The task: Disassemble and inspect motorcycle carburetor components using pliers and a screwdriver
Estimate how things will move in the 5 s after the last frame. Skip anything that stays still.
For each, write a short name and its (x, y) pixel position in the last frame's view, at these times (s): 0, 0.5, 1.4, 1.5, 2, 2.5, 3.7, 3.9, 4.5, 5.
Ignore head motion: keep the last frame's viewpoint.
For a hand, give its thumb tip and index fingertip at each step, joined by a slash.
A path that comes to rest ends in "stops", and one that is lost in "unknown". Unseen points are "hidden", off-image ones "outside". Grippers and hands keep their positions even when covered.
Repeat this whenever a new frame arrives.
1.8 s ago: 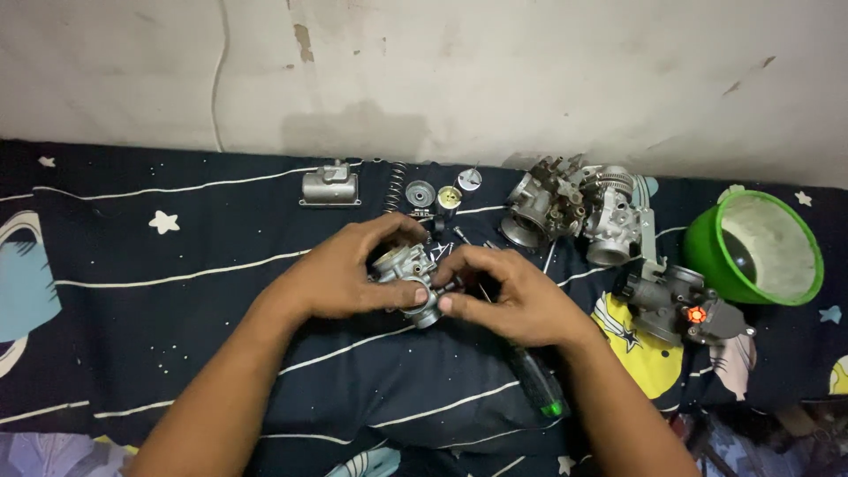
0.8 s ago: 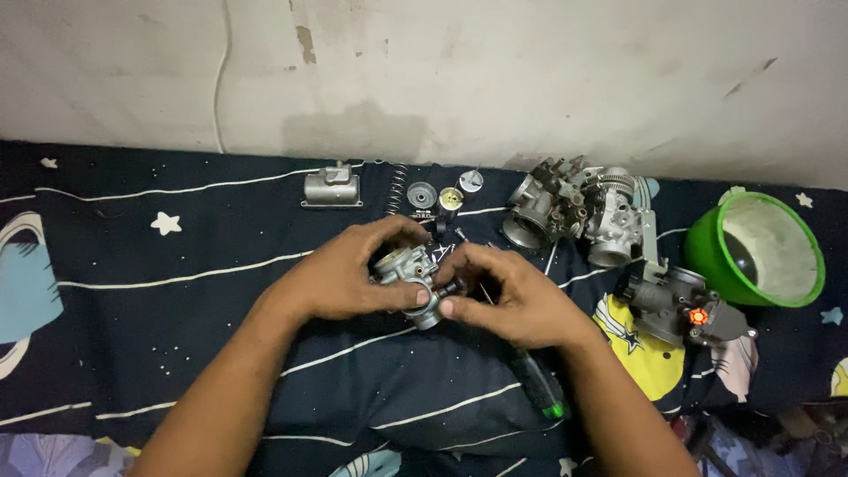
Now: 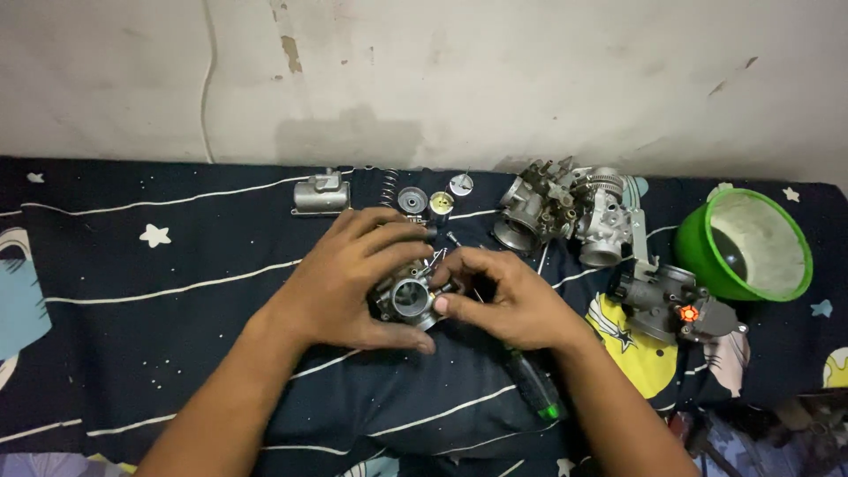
silver carburetor body: (409, 297) (408, 286) (412, 279) stops
left hand: (431, 350)/(432, 255) (427, 307)/(426, 259) (420, 314)/(426, 238) (421, 314)/(425, 239) (418, 319)/(427, 242) (418, 317)/(427, 246) (422, 314)/(429, 242) stops
right hand: (435, 305)/(435, 287) (437, 296)/(438, 275) (435, 288)/(438, 267) stops

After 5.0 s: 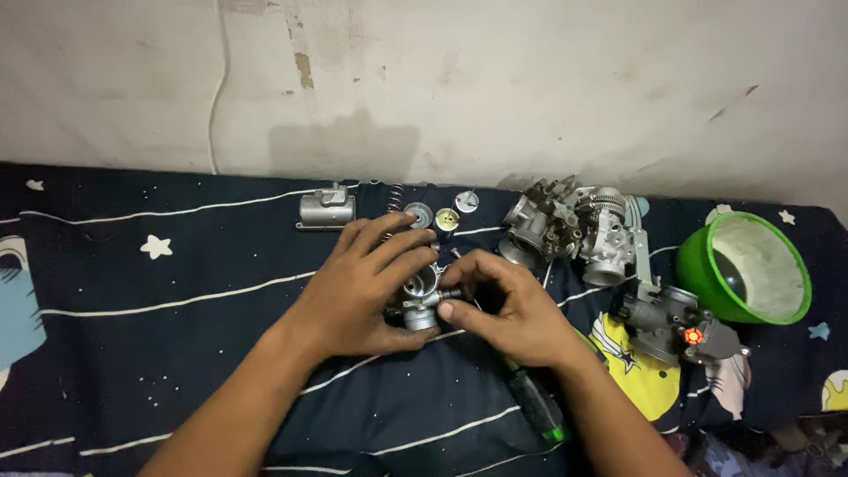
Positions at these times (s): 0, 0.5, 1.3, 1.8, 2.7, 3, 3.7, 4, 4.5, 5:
right hand: (442, 311)/(444, 284) (443, 312)/(445, 288) (447, 305)/(447, 284) (445, 308)/(446, 287) (447, 300)/(447, 284) (448, 305)/(448, 284) (444, 304)/(448, 280) (447, 292)/(443, 285) (446, 307)/(448, 285) (445, 297)/(446, 281)

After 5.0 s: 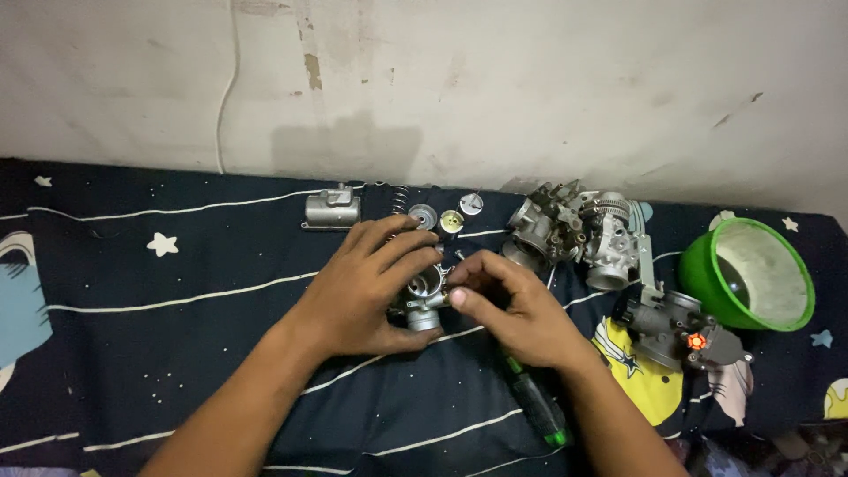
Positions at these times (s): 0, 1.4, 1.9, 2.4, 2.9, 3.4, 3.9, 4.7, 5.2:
silver carburetor body: (423, 298) (421, 294) (415, 289) (394, 262) (378, 253) (378, 256) (379, 260) (388, 258) (399, 268)
brass choke plunger with black cap: (454, 294) (464, 288) (467, 272) (457, 267) (439, 284) (431, 287) (419, 293) (421, 303) (421, 303)
left hand: (431, 331)/(441, 258) (429, 331)/(436, 255) (428, 323)/(428, 252) (413, 297)/(396, 226) (399, 288)/(379, 221) (401, 291)/(381, 227) (398, 295)/(383, 228) (407, 302)/(391, 227) (389, 296)/(402, 218)
right hand: (450, 298)/(450, 282) (464, 297)/(467, 270) (471, 276)/(481, 247) (464, 267)/(474, 245) (445, 271)/(449, 259) (439, 266)/(439, 262) (421, 276)/(421, 269) (436, 280)/(431, 242) (442, 284)/(434, 249)

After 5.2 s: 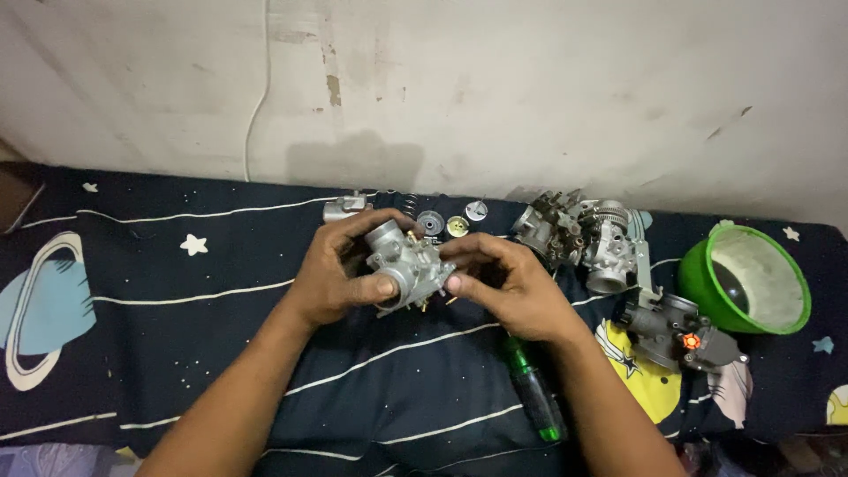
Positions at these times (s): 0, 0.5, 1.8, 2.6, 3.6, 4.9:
silver carburetor body: (407, 266) (414, 263) (384, 275) (376, 283) (381, 284) (385, 281)
pliers with green and black handles: (562, 324) (562, 324) (562, 324) (562, 324) (562, 324) (547, 339)
left hand: (397, 289)/(411, 220) (406, 299)/(413, 218) (374, 327)/(388, 232) (373, 305)/(379, 271) (391, 298)/(380, 274) (531, 344)/(532, 303)
right hand: (446, 282)/(440, 250) (453, 273)/(446, 243) (436, 296)/(414, 251) (427, 315)/(409, 279) (425, 295)/(417, 280) (561, 313)/(555, 306)

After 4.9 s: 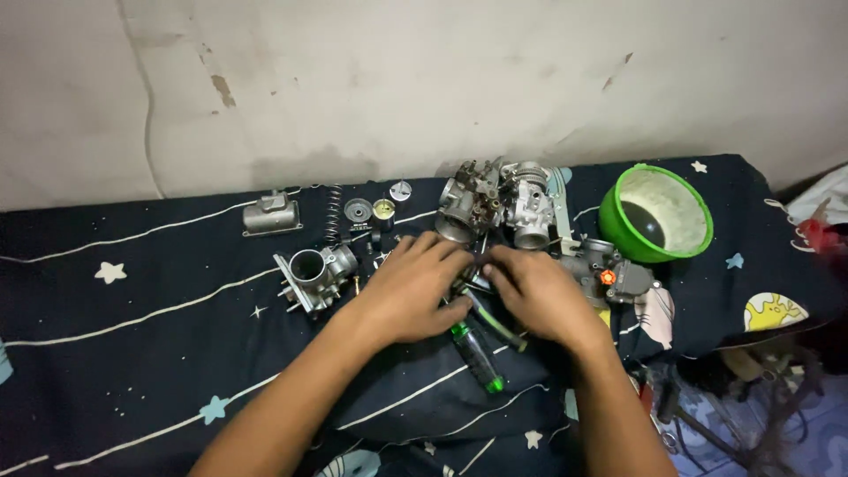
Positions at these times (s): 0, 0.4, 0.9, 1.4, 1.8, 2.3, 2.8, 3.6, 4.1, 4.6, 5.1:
silver carburetor body: (315, 276) (315, 276) (315, 276) (315, 276) (315, 276) (315, 276) (315, 276) (320, 273) (320, 274) (295, 258) (297, 255)
long thin screwdriver: (482, 245) (482, 245) (494, 255) (505, 264) (526, 281) (542, 312) (541, 318) (430, 267) (423, 252) (420, 256) (406, 271)
left hand: (467, 309)/(464, 271) (473, 322)/(466, 275) (468, 327)/(459, 282) (468, 329)/(460, 288) (472, 313)/(464, 286) (476, 311)/(462, 289) (469, 277)/(466, 240) (339, 271)/(340, 227) (329, 301)/(336, 245) (309, 268)/(312, 230) (303, 253)/(303, 226)
right hand: (492, 276)/(488, 271) (484, 280)/(483, 275) (480, 271)/(484, 259) (500, 284)/(514, 283) (539, 310)/(548, 327) (574, 363)/(576, 365) (570, 371)/(583, 383) (479, 285)/(478, 279) (473, 261)/(468, 256) (467, 258)/(472, 252) (451, 268)/(456, 268)

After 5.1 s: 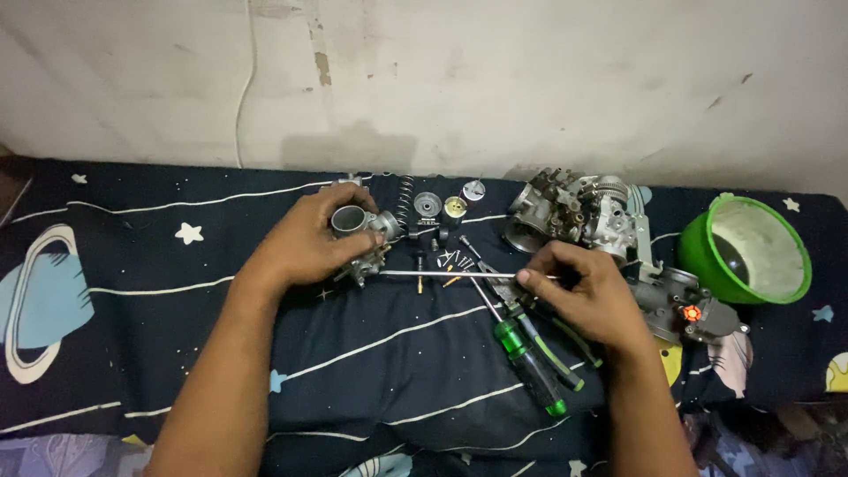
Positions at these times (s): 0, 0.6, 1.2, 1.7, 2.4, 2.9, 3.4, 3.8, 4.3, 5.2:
left hand: (374, 241)/(376, 213) (371, 239)/(372, 212) (373, 223)/(370, 210) (372, 221)/(370, 211) (374, 214)/(374, 207) (376, 222)/(374, 213) (374, 222)/(373, 213) (373, 223)/(374, 215) (376, 225)/(380, 211) (390, 219)/(387, 211)
right hand: (521, 278)/(526, 278) (521, 276)/(525, 277) (522, 271)/(527, 272) (517, 279)/(520, 276) (517, 277)/(515, 267) (512, 282)/(503, 278) (513, 281)/(508, 277) (509, 276)/(505, 270) (511, 281)/(510, 288) (517, 280)/(529, 290)

